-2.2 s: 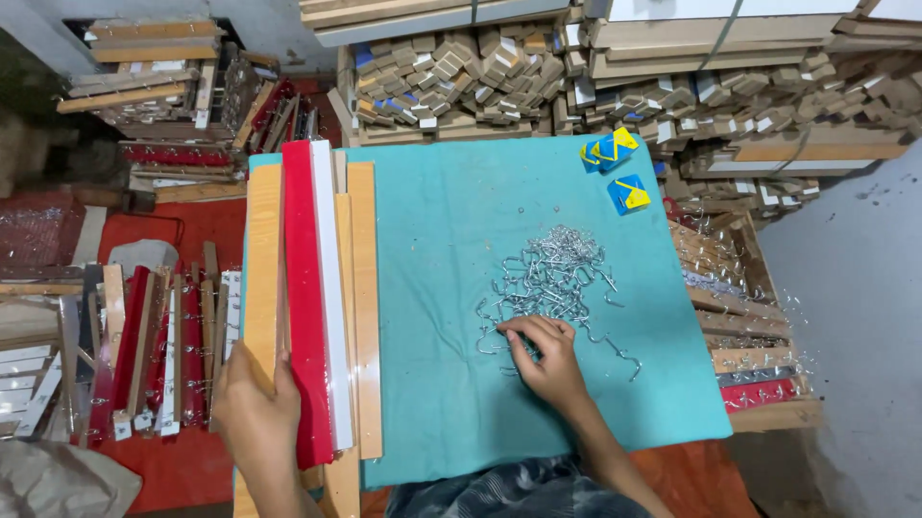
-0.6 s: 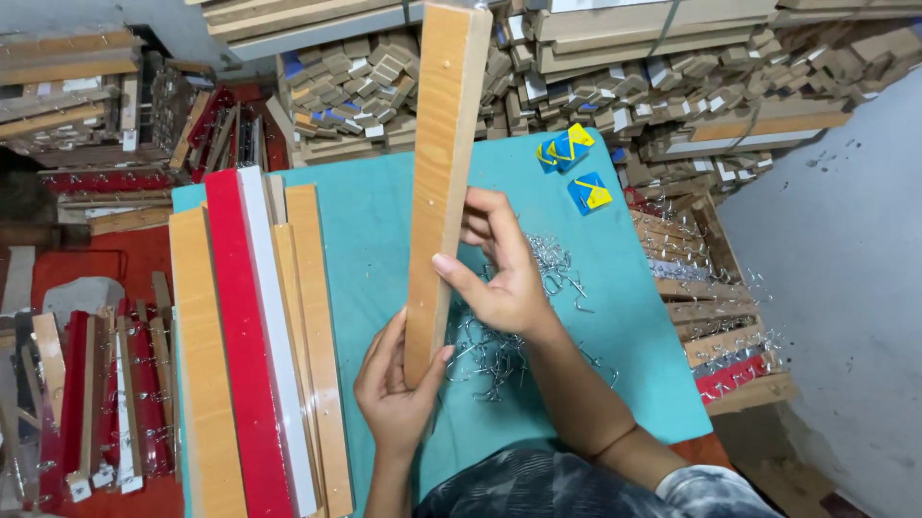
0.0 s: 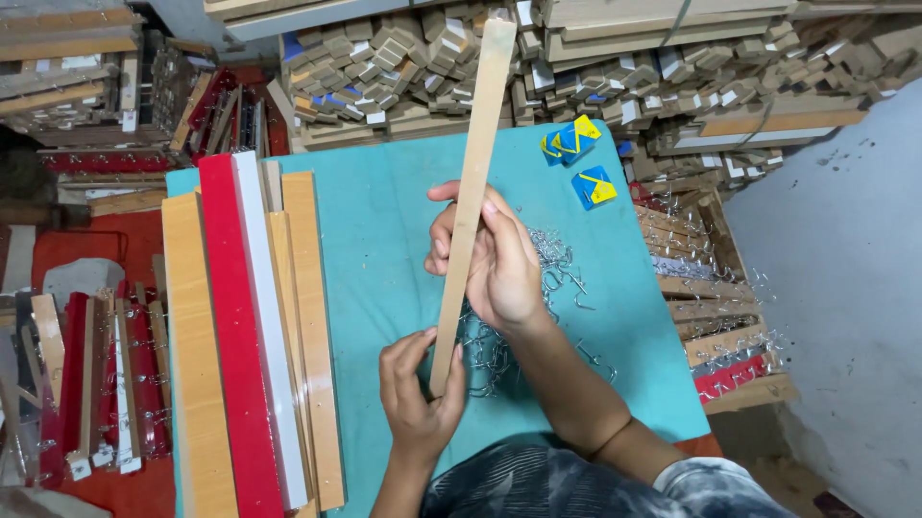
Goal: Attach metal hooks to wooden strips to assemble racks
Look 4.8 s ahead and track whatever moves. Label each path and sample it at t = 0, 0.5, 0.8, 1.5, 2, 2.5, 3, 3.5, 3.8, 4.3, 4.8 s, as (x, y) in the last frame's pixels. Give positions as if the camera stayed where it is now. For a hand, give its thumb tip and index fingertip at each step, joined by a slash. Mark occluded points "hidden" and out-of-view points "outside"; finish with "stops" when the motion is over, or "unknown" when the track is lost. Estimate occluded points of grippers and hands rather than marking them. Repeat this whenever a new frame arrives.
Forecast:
light wooden strip with orange face: (470, 213) (432, 217) (386, 301) (383, 303) (431, 293) stops
small metal screw eye: hidden hidden hidden hidden hidden (526, 229) (512, 176) (487, 186) (478, 193) (438, 204) (427, 188)
left hand: (458, 351)/(431, 333) (441, 353)/(417, 306) (396, 374)/(381, 327) (401, 364)/(377, 319) (443, 355)/(423, 309) (459, 318)/(417, 272) (418, 224)/(413, 195) (416, 230)/(415, 205) (428, 233)/(417, 201) (441, 246)/(414, 196) (442, 245)/(418, 196)
right hand: (485, 202)/(433, 196) (444, 212)/(419, 197) (498, 239)/(496, 219) (558, 218)/(553, 202) (536, 239)/(538, 229) (528, 230)/(525, 224) (514, 178)/(514, 169) (492, 185)/(485, 166) (479, 190)/(479, 174) (437, 206)/(436, 189) (431, 188)/(431, 181)

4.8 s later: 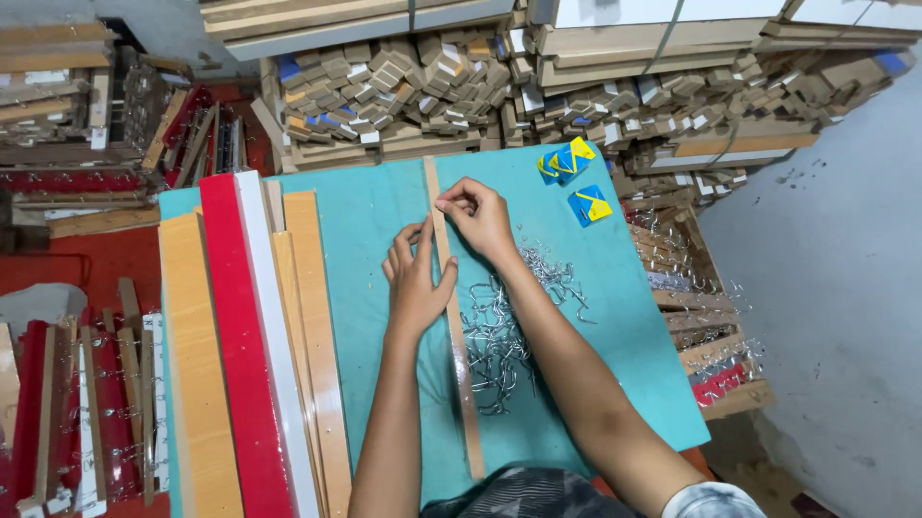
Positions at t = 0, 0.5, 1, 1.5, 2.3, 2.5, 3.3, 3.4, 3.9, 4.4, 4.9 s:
light wooden strip with orange face: (452, 309) (454, 308) (454, 309) (453, 309) (452, 311) (452, 309) (453, 309) (453, 307) (453, 305) (455, 286) (452, 288)
small metal screw eye: (438, 206) (438, 204) (440, 205) (437, 207) (439, 224) (446, 223) (446, 224) (445, 222) (461, 232) (461, 217) (445, 204)
left hand: (454, 262)/(431, 214) (454, 261)/(431, 214) (454, 263)/(430, 214) (453, 263)/(430, 215) (449, 253)/(429, 216) (449, 254)/(429, 217) (450, 254)/(431, 218) (450, 254)/(430, 217) (443, 234)/(440, 198) (441, 223)/(446, 207) (437, 224)/(443, 213)
right hand: (442, 206)/(442, 199) (442, 206)/(442, 200) (450, 208)/(450, 203) (444, 206)/(445, 202) (446, 226)/(448, 222) (451, 225)/(452, 220) (449, 223)/(452, 219) (450, 225)/(453, 220) (460, 230)/(462, 224) (461, 213)/(462, 205) (446, 202)/(446, 195)

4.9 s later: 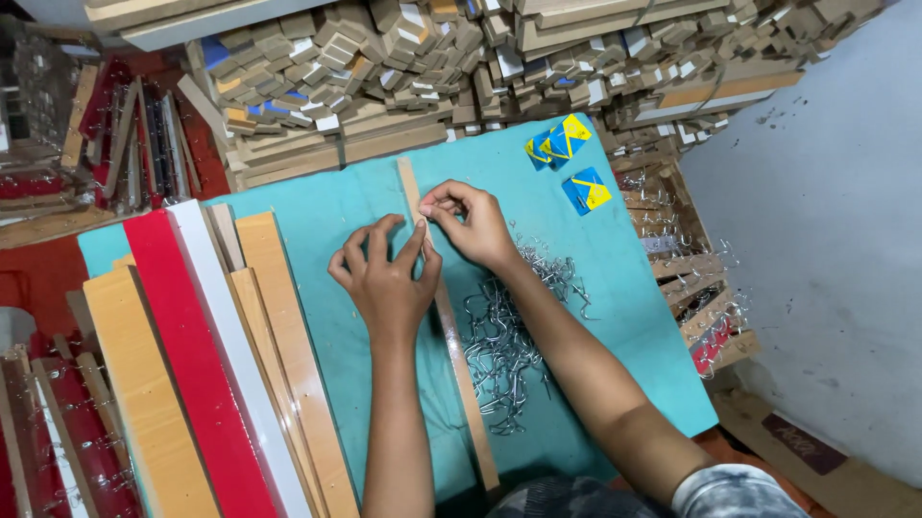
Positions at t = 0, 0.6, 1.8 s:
left hand: (419, 242)/(425, 229) (414, 257)/(399, 224) (427, 243)/(415, 226)

